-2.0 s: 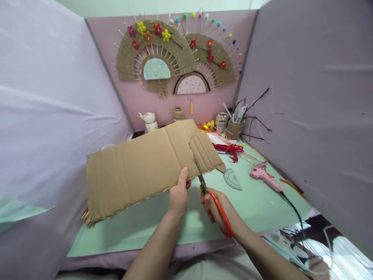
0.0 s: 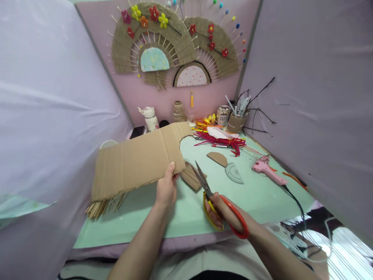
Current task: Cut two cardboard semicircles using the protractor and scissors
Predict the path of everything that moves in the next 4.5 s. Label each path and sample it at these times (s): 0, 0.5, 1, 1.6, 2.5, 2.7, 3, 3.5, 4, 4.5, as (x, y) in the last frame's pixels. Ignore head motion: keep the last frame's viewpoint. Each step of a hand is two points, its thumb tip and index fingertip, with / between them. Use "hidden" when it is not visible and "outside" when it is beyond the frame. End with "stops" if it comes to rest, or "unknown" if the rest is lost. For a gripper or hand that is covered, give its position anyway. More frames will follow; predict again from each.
large cardboard sheet: (142, 162) (145, 172) (122, 187) (122, 180) stops
red and yellow scissors: (210, 196) (235, 188) (229, 191) (224, 188) (221, 181) (219, 176) (218, 175) (207, 198) (202, 202) (201, 202)
rounded corrugated cardboard piece: (194, 177) (194, 177) (194, 177) (194, 177) (179, 161) (183, 171) (187, 182) (167, 179) (167, 179) (169, 182)
left hand: (173, 162)/(174, 162) (143, 197)/(141, 195) (100, 176)/(94, 183) (147, 173)/(140, 165) (179, 162)/(181, 162) (184, 174)/(184, 170) (190, 183)/(193, 182) (177, 174)/(176, 172) (179, 175)/(177, 171) (181, 179)/(178, 174)
right hand: (214, 191)/(211, 214) (238, 182)/(226, 202) (229, 184)/(222, 204) (224, 182)/(217, 200) (209, 180)/(211, 191) (200, 178)/(206, 183) (201, 183)/(207, 182) (200, 207)/(200, 209) (197, 215)/(196, 215) (197, 215)/(199, 218)

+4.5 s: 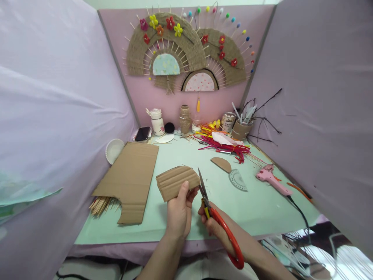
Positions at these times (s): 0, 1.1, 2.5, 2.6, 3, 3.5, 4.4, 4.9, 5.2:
red and yellow scissors: (208, 205) (211, 211) (215, 212) stops
rounded corrugated cardboard piece: (178, 182) (179, 186) (185, 188) (185, 188) (184, 187) (185, 187) (188, 189) stops
left hand: (188, 180)/(185, 176) (189, 184)/(186, 179) (199, 185)/(193, 178) (199, 185)/(194, 179) (199, 185)/(191, 176) (197, 182)/(189, 176) (201, 184)/(192, 175) (198, 181)/(192, 178) (200, 184)/(194, 180)
right hand: (205, 217)/(205, 221) (214, 220)/(211, 232) (218, 225)/(214, 230) (219, 223)/(216, 232) (214, 221)/(221, 234) (214, 224)/(216, 231) (212, 222)/(221, 234) (217, 226)/(213, 231) (220, 228)/(213, 233)

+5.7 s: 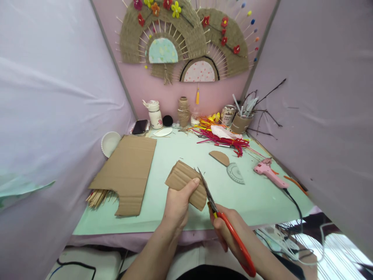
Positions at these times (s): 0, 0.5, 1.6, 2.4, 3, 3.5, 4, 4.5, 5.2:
rounded corrugated cardboard piece: (187, 184) (187, 183) (189, 185) (192, 189) (193, 190) (192, 189) (195, 194) stops
left hand: (197, 177)/(191, 170) (197, 177)/(193, 172) (201, 181)/(199, 175) (203, 186)/(201, 178) (204, 187)/(202, 178) (200, 183)/(200, 180) (203, 188)/(204, 185) (204, 187)/(204, 184) (201, 186)/(200, 187)
right hand: (213, 217)/(217, 227) (219, 220)/(213, 223) (207, 214)/(220, 225) (218, 221)/(216, 228) (209, 217)/(224, 228) (217, 219)/(216, 225) (217, 221)/(219, 227) (209, 212)/(225, 225) (229, 219)/(211, 229)

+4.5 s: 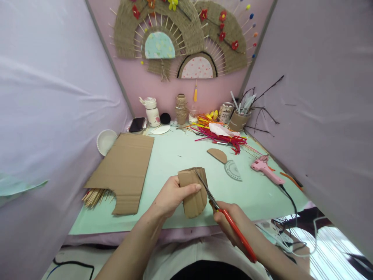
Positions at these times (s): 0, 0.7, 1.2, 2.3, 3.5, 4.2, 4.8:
rounded corrugated cardboard piece: (194, 191) (191, 193) (191, 191) (192, 192) (195, 198) stops
left hand: (202, 184)/(202, 182) (199, 184)/(198, 185) (198, 183)/(198, 184) (199, 184)/(201, 184) (202, 185)/(201, 189) (203, 187)/(203, 190) (203, 186)/(200, 192)
right hand: (207, 209)/(222, 222) (226, 216)/(208, 226) (214, 216)/(210, 222) (204, 230)/(214, 222) (218, 222)/(213, 223) unknown

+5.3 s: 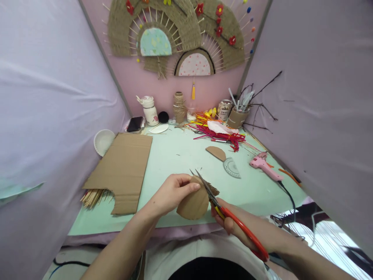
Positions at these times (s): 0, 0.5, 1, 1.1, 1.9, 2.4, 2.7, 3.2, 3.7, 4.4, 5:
red and yellow scissors: (217, 205) (217, 205) (221, 201) (220, 203) (220, 204) (218, 178) (217, 187) (215, 194) (220, 199) (220, 196) (226, 205)
rounded corrugated cardboard piece: (194, 199) (192, 201) (194, 195) (192, 196) (195, 201) (192, 183) (190, 187) (194, 198) (197, 203) (197, 200) (201, 208)
left hand: (200, 184)/(199, 191) (199, 187)/(195, 196) (198, 179)/(197, 187) (199, 181)/(198, 188) (203, 184)/(202, 193) (188, 170)/(189, 171) (192, 176)/(191, 174) (198, 187)/(198, 185) (201, 193)/(200, 193) (202, 188)/(203, 187) (206, 196)/(206, 196)
right hand: (224, 218)/(218, 225) (213, 219)/(229, 224) (214, 212)/(228, 217) (215, 213)/(226, 220) (215, 211)/(228, 220) (209, 187)/(217, 194) (210, 204)/(221, 197) (213, 219)/(220, 201) (221, 215)/(233, 212) (221, 220)/(227, 205) (224, 226)/(238, 216)

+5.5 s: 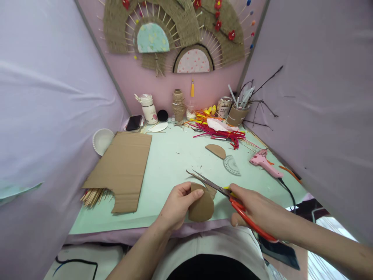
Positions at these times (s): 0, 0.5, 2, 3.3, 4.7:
red and yellow scissors: (227, 193) (223, 198) (223, 191) (212, 165) (193, 203)
rounded corrugated cardboard piece: (200, 202) (200, 205) (192, 195) (181, 183) (168, 174)
left hand: (205, 189)/(204, 193) (204, 193)/(207, 194) (192, 180)/(190, 180) (189, 180)/(189, 175) (176, 171)/(170, 164)
right hand: (231, 215)/(240, 207) (224, 226)/(234, 206) (221, 206)/(233, 204) (199, 176)/(207, 175) (186, 223)/(186, 217)

